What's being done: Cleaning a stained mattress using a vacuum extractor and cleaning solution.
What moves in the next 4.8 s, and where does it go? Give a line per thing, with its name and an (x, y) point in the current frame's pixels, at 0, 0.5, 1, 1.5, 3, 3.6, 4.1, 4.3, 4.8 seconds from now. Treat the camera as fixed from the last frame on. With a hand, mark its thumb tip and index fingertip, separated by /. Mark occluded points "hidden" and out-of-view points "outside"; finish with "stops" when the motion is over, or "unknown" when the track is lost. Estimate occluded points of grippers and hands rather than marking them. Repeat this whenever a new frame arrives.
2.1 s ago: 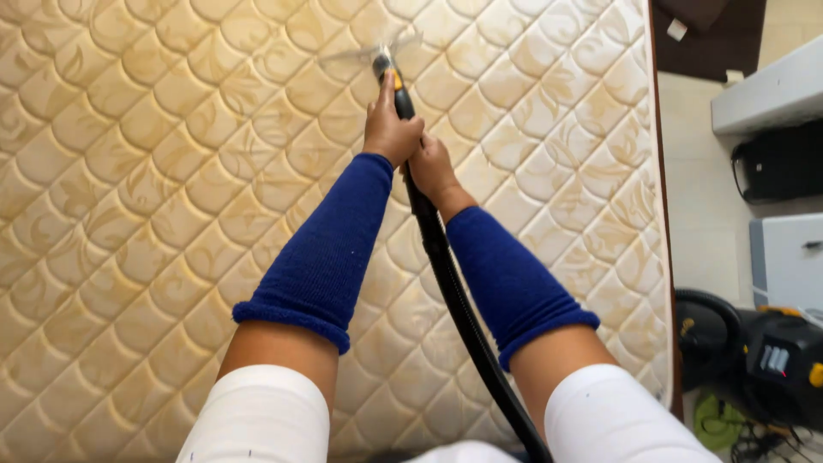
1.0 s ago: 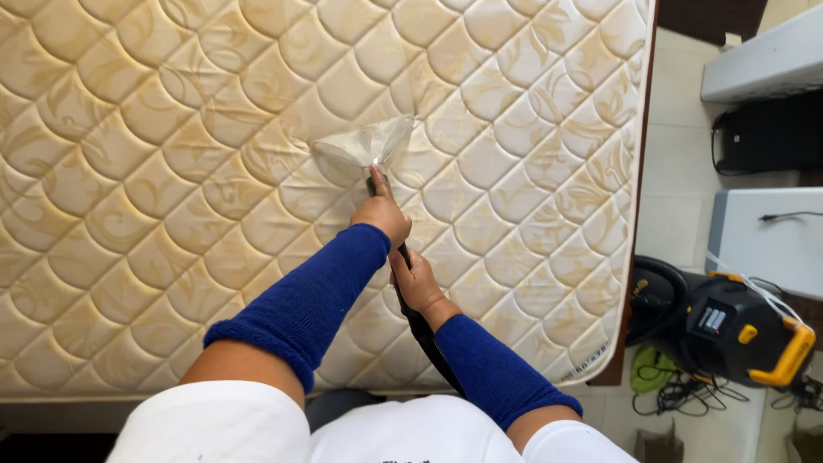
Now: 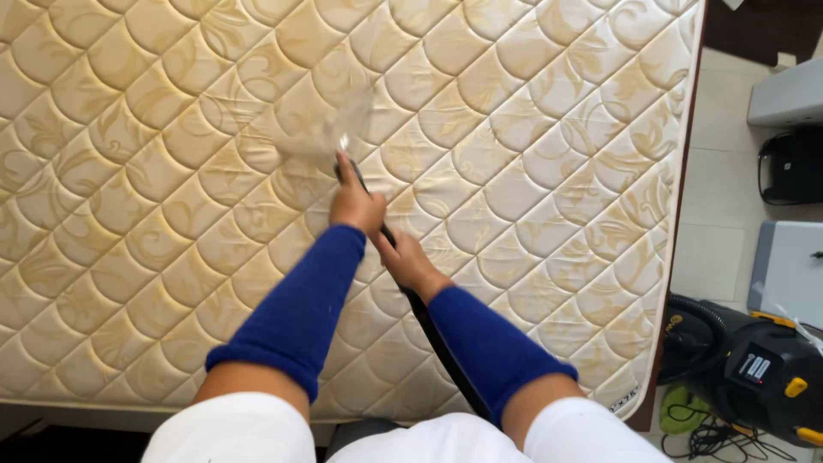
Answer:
black vacuum extractor wand with clear nozzle and hose: (369, 206) (448, 314) (493, 104) (493, 117) (688, 176) (729, 293) (747, 303) (741, 341) (726, 377)
left hand: (376, 198)/(332, 154) (465, 323)/(411, 273) (506, 109)/(464, 59) (505, 125)/(463, 54) (469, 342)/(434, 291) (463, 348)/(431, 302) (465, 276)/(443, 244) (430, 328)/(410, 301) (388, 322)/(367, 300)
right hand: (373, 234)/(380, 250) (463, 356)/(466, 363) (499, 144)/(490, 166) (499, 147)/(489, 169) (705, 179)/(663, 219) (750, 308)/(703, 339) (767, 324)/(707, 345) (766, 360)/(712, 377) (743, 405)/(685, 422)

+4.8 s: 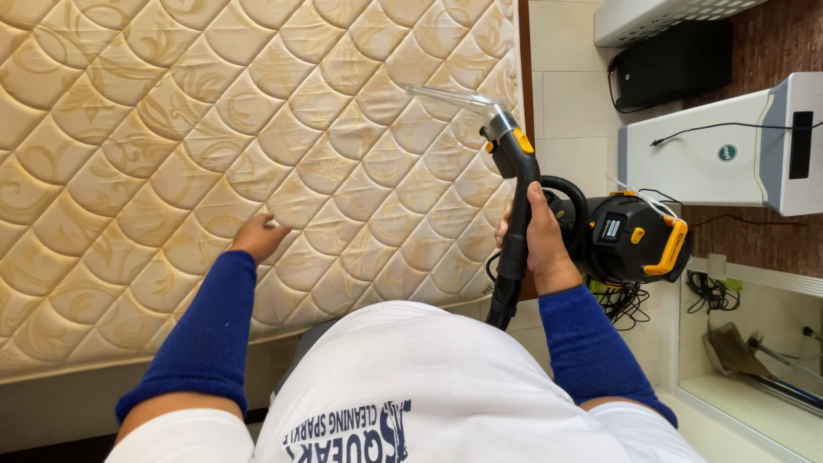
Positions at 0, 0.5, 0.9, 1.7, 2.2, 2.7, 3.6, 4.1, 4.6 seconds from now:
black vacuum extractor wand with clear nozzle and hose: (526, 170) (495, 232) (452, 209) (412, 195) (414, 210) (381, 160) (454, 168) (460, 144) (451, 123)
left hand: (290, 226)/(270, 215) (306, 205)/(284, 191) (271, 248)/(258, 206) (274, 238)/(260, 207) (379, 198)/(408, 161) (351, 174)/(365, 112) (431, 181)/(445, 113) (448, 156)/(471, 101) (422, 100)/(427, 94)
right hand: (537, 185)/(509, 216) (510, 242)/(483, 268) (461, 223)/(440, 248) (423, 202)/(405, 232) (415, 225)/(398, 252) (385, 184)/(373, 217) (455, 183)/(442, 210) (468, 163)/(451, 183) (464, 125)/(446, 159)

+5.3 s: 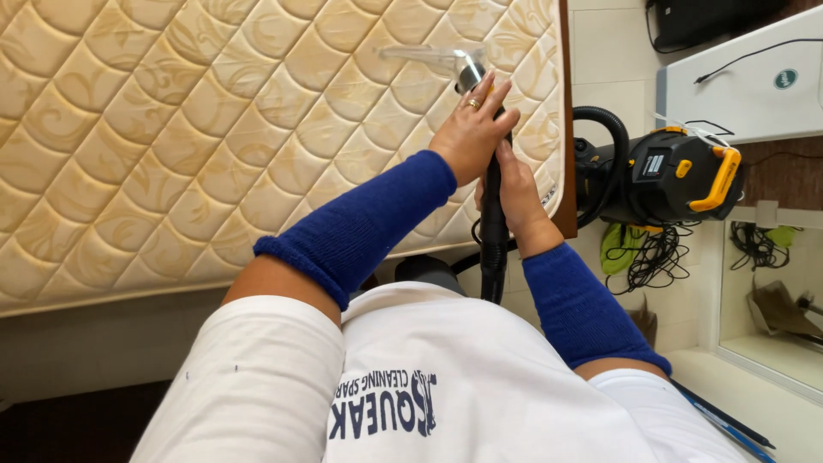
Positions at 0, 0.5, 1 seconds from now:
black vacuum extractor wand with clear nozzle and hose: (494, 135) (453, 184) (435, 192)
left hand: (492, 139)/(511, 113) (449, 190)/(463, 165) (436, 202)/(450, 174)
right hand: (506, 141)/(483, 174) (460, 195)/(449, 224) (444, 207)/(428, 232)

